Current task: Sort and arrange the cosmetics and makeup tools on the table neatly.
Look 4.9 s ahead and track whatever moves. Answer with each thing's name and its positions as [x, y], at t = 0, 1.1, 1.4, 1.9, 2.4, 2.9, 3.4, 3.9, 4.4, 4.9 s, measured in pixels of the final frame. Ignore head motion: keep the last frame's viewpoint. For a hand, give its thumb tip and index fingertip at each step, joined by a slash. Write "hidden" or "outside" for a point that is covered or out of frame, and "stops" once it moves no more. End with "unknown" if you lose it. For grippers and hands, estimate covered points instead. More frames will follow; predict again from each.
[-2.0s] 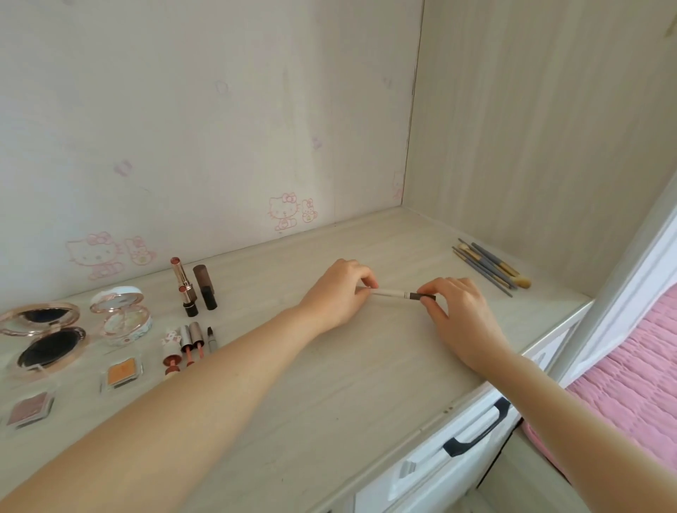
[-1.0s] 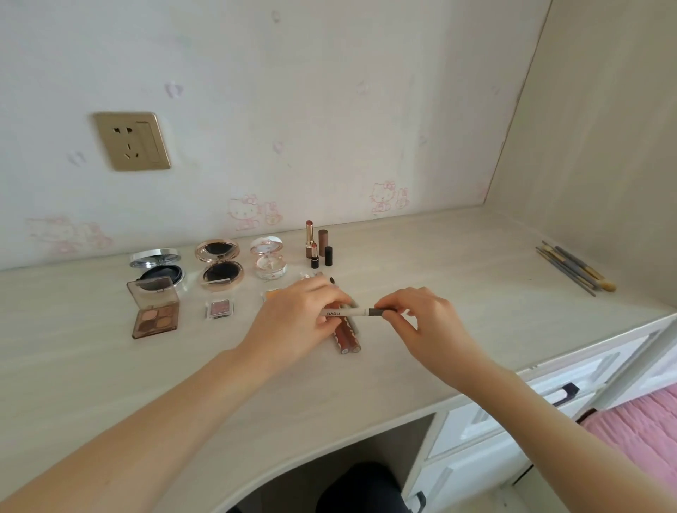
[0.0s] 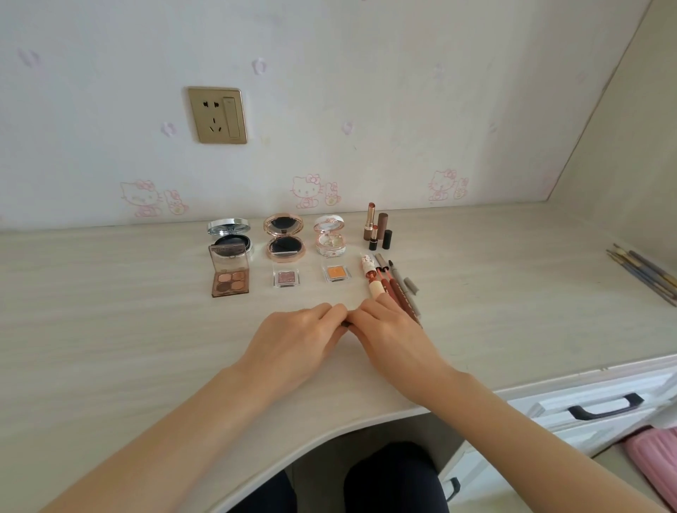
white eyeliner pen: hidden [309, 322] [302, 313] [342, 315] [413, 307] [438, 300] [437, 304] [423, 298] [415, 293] [412, 288]
dark gray eyeliner cap: [349, 322] [354, 320] [372, 314] [407, 302] [455, 297] [467, 298] [472, 304] [449, 296] [420, 286] [418, 285]
left hand: [345, 323]/[337, 324] [343, 336]/[328, 311] [315, 308]/[310, 314] [356, 304]/[358, 289] [430, 290]/[434, 286] [454, 287]/[448, 288] [454, 314]/[455, 301] [430, 315]/[427, 309] [429, 309]/[424, 298] [434, 302]/[429, 285]
right hand: [358, 330]/[347, 328] [357, 327]/[349, 313] [370, 322]/[367, 311] [404, 309]/[400, 290] [454, 298]/[450, 289] [469, 295]/[466, 293] [484, 307]/[467, 293] [452, 299]/[445, 286] [427, 292]/[421, 282] [448, 287]/[439, 277]

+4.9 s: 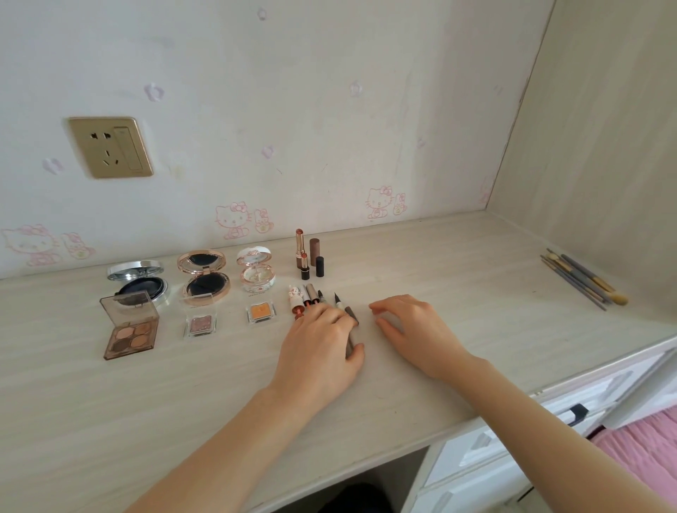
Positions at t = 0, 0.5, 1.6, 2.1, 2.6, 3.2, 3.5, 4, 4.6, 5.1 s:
bunch of slim gray makeup brushes: [573, 280] [573, 280] [573, 280] [573, 280] [530, 255] [551, 271] [551, 271] [552, 275] [544, 271] [488, 260]
bunch of gray makeup brushes with a large fluffy brush: [591, 278] [591, 278] [591, 278] [590, 278] [611, 280] [600, 280] [610, 288] [621, 289] [606, 285] [550, 275]
left hand: [362, 337]/[359, 317] [427, 319]/[431, 306] [571, 284]/[573, 269] [563, 275]/[550, 278] [517, 255]/[525, 251] [563, 272]/[535, 261] [550, 270]/[529, 265] [558, 270]/[545, 257] [558, 258]/[544, 263] [501, 248]/[487, 255]
right hand: [380, 316]/[372, 305] [467, 317]/[457, 302] [611, 273]/[597, 268] [581, 274]/[586, 271] [593, 280]/[589, 285] [569, 278]/[585, 282] [582, 285]/[596, 287] [596, 284]/[599, 293] [588, 272]/[585, 283] [539, 271]/[545, 270]

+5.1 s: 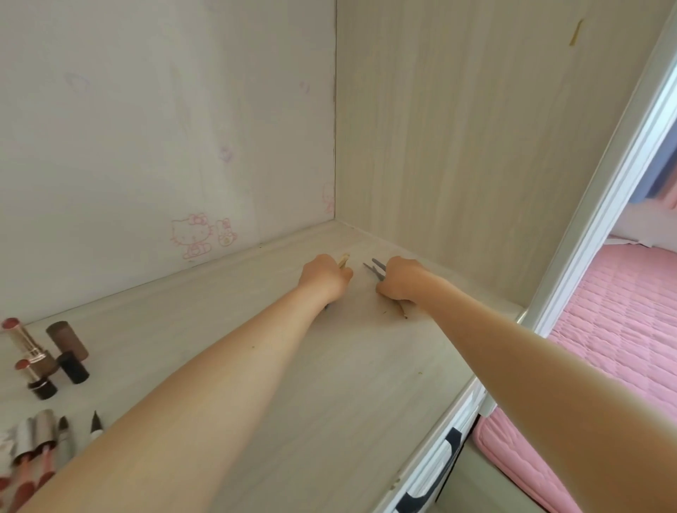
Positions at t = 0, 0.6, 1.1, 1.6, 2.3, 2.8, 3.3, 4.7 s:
bunch of slim gray makeup brushes: [334, 283] [299, 309] [186, 377] outside outside outside hidden outside
bunch of gray makeup brushes with a large fluffy brush: [396, 288] [403, 298] [349, 346] outside outside outside outside outside
left hand: [343, 267]/[332, 277] [315, 286]/[317, 302] [211, 356]/[228, 363] outside outside outside outside outside
right hand: [386, 284]/[393, 280] [390, 296]/[391, 303] [328, 338]/[318, 347] outside outside outside outside outside

